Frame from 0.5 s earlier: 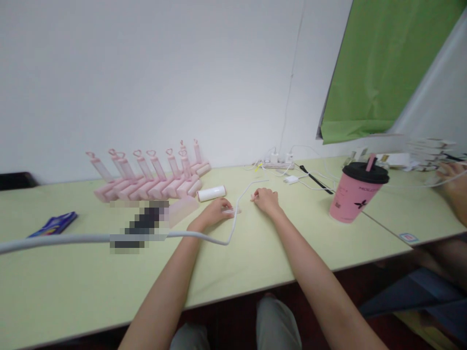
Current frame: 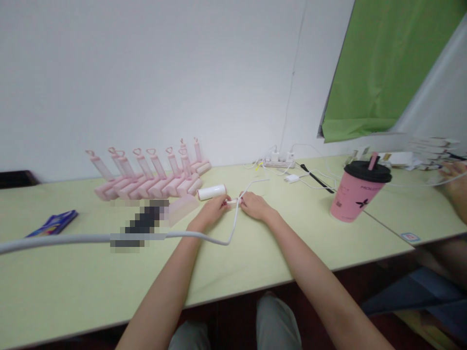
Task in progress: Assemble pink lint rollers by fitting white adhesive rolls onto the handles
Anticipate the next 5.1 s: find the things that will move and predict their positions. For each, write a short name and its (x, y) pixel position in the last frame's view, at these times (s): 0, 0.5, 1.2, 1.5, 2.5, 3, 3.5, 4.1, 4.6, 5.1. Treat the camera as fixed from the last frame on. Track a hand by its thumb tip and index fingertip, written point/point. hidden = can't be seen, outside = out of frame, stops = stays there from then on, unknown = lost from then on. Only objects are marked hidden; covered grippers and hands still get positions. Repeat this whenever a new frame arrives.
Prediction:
white adhesive roll: (212, 192) (212, 192) (212, 192) (212, 192) (212, 192) (212, 192) (212, 192) (213, 192) (216, 193) (225, 193)
pink lint roller handle: (233, 201) (240, 205) (244, 208) (242, 211) (235, 214) (238, 211) (235, 198) (274, 187) (281, 188) (281, 188)
left hand: (229, 206)/(231, 202) (240, 210)/(239, 209) (245, 214)/(242, 211) (246, 215)/(241, 212) (242, 216)/(238, 214) (243, 214)/(238, 210) (235, 204)/(230, 194) (209, 202)/(211, 188) (214, 200)/(214, 187) (223, 200)/(225, 190)
right hand: (242, 202)/(241, 201) (244, 205)/(245, 205) (244, 210)/(246, 209) (244, 211)/(245, 210) (241, 213)/(243, 212) (240, 210)/(240, 209) (236, 203)/(239, 197) (279, 190)/(282, 187) (239, 202)/(238, 195) (236, 194)/(233, 188)

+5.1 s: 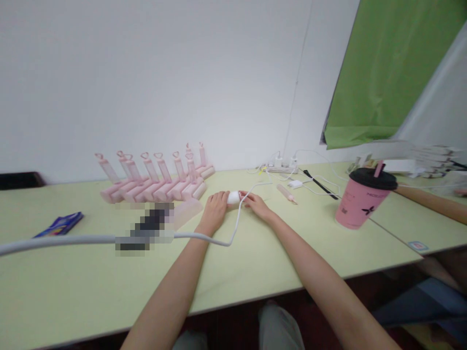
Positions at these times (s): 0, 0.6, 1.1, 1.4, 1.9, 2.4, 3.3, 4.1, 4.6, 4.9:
white adhesive roll: (231, 197) (233, 205) (236, 207) (239, 209) (240, 211) (239, 212) (239, 209) (230, 208) (230, 205) (234, 205)
pink roller frame: hidden hidden hidden hidden hidden (248, 208) (246, 195) (265, 199) (266, 197) (256, 194)
left hand: (229, 204)/(231, 194) (240, 211)/(239, 201) (240, 212)/(239, 203) (243, 215)/(242, 204) (243, 218)/(243, 207) (243, 219)/(245, 206) (244, 216)/(247, 201) (224, 196)/(220, 186) (234, 212)/(231, 203) (237, 213)/(235, 203)
right hand: (241, 198)/(238, 192) (238, 210)/(235, 199) (240, 209)/(235, 202) (246, 210)/(240, 207) (246, 214)/(241, 211) (245, 215)/(243, 215) (257, 205)/(256, 196) (278, 193)/(275, 194) (263, 207)/(265, 199) (264, 207)/(258, 196)

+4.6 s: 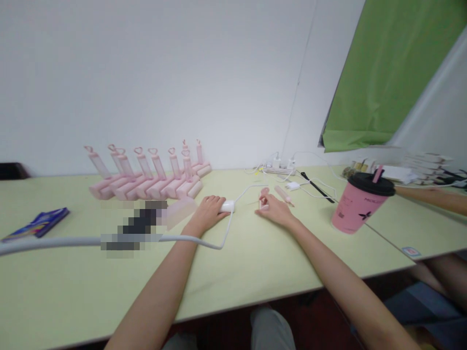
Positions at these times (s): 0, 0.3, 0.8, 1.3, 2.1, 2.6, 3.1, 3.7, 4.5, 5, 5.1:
white adhesive roll: (226, 206) (230, 206) (241, 202) (236, 205) (241, 203) (225, 203) (236, 202) (239, 201) (240, 207) (246, 208) (247, 208)
pink roller frame: (263, 198) (253, 195) (251, 203) (249, 203) (250, 202) (230, 208) (244, 208) (247, 205) (242, 219) (246, 224) (247, 225)
left hand: (230, 213)/(227, 203) (233, 214)/(231, 203) (242, 212)/(238, 199) (241, 212)/(235, 204) (249, 206)/(247, 191) (220, 191)/(219, 195) (225, 193)/(220, 193) (244, 208)/(242, 189) (248, 221)/(244, 201) (256, 220)/(248, 205) (257, 219)/(249, 205)
right hand: (260, 208)/(262, 201) (260, 209)/(255, 198) (249, 210)/(245, 196) (248, 210)/(244, 195) (248, 202)/(248, 184) (228, 236)/(222, 209) (240, 213)/(238, 196) (246, 203)/(246, 195) (249, 200)/(242, 203) (253, 199)/(246, 203) (254, 199)/(247, 203)

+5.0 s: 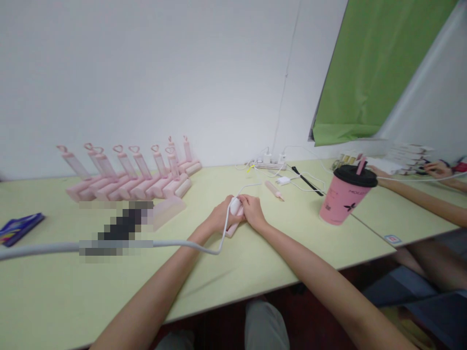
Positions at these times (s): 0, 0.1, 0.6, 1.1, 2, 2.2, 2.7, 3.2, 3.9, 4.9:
white adhesive roll: (234, 206) (236, 206) (236, 205) (236, 204) (233, 203) (228, 198) (234, 204) (221, 208) (202, 201) (205, 203)
pink lint roller handle: (274, 190) (274, 190) (274, 190) (274, 190) (274, 190) (274, 190) (274, 190) (274, 190) (232, 202) (227, 201)
pink roller frame: (236, 222) (237, 223) (236, 223) (236, 222) (234, 221) (233, 213) (242, 207) (230, 212) (212, 202) (213, 204)
left hand: (244, 217)/(237, 202) (245, 217)/(238, 203) (245, 214)/(238, 203) (245, 214)/(235, 202) (242, 212)/(227, 194) (238, 204)/(219, 186) (206, 205)/(201, 190) (230, 201)/(225, 196) (211, 193)/(209, 196) (213, 194)/(211, 198)
right hand: (241, 196)/(235, 201) (242, 196)/(236, 201) (243, 196)/(236, 200) (243, 196)/(236, 200) (239, 194)/(233, 195) (235, 194)/(233, 189) (239, 193)/(238, 191) (234, 195)/(230, 191) (246, 206)/(238, 198) (235, 205)/(233, 203)

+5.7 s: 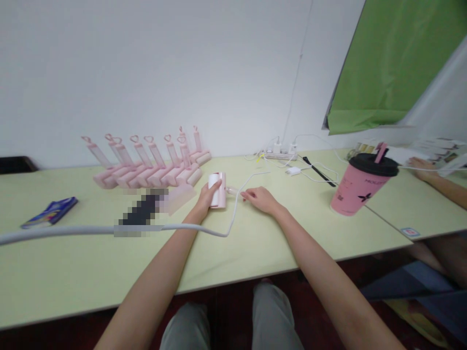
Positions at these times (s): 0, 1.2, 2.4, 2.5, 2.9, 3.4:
white adhesive roll: (214, 189) (219, 189) (225, 190) (224, 190) (228, 181) (223, 190)
pink roller frame: (223, 191) (228, 192) (233, 192) (232, 193) (237, 185) (232, 193)
translucent pink roller cover: (179, 198) (179, 198) (179, 198) (179, 198) (161, 202) (180, 192)
left hand: (221, 181)/(220, 183) (228, 183)/(223, 180) (230, 180)/(228, 183) (220, 173)/(229, 181) (196, 196)/(190, 181) (194, 194)/(187, 183)
right hand: (242, 193)/(245, 201) (241, 197)/(243, 190) (239, 199)/(248, 197) (238, 199)/(247, 198) (239, 194)/(248, 197) (237, 200)/(245, 201)

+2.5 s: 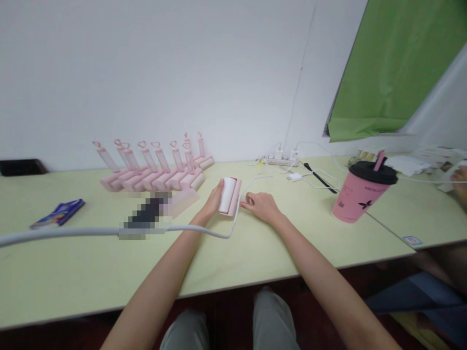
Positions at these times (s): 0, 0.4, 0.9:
translucent pink roller cover: (182, 202) (167, 205) (185, 196)
left hand: (224, 178)/(232, 186) (200, 200)/(194, 186) (198, 198)/(191, 188)

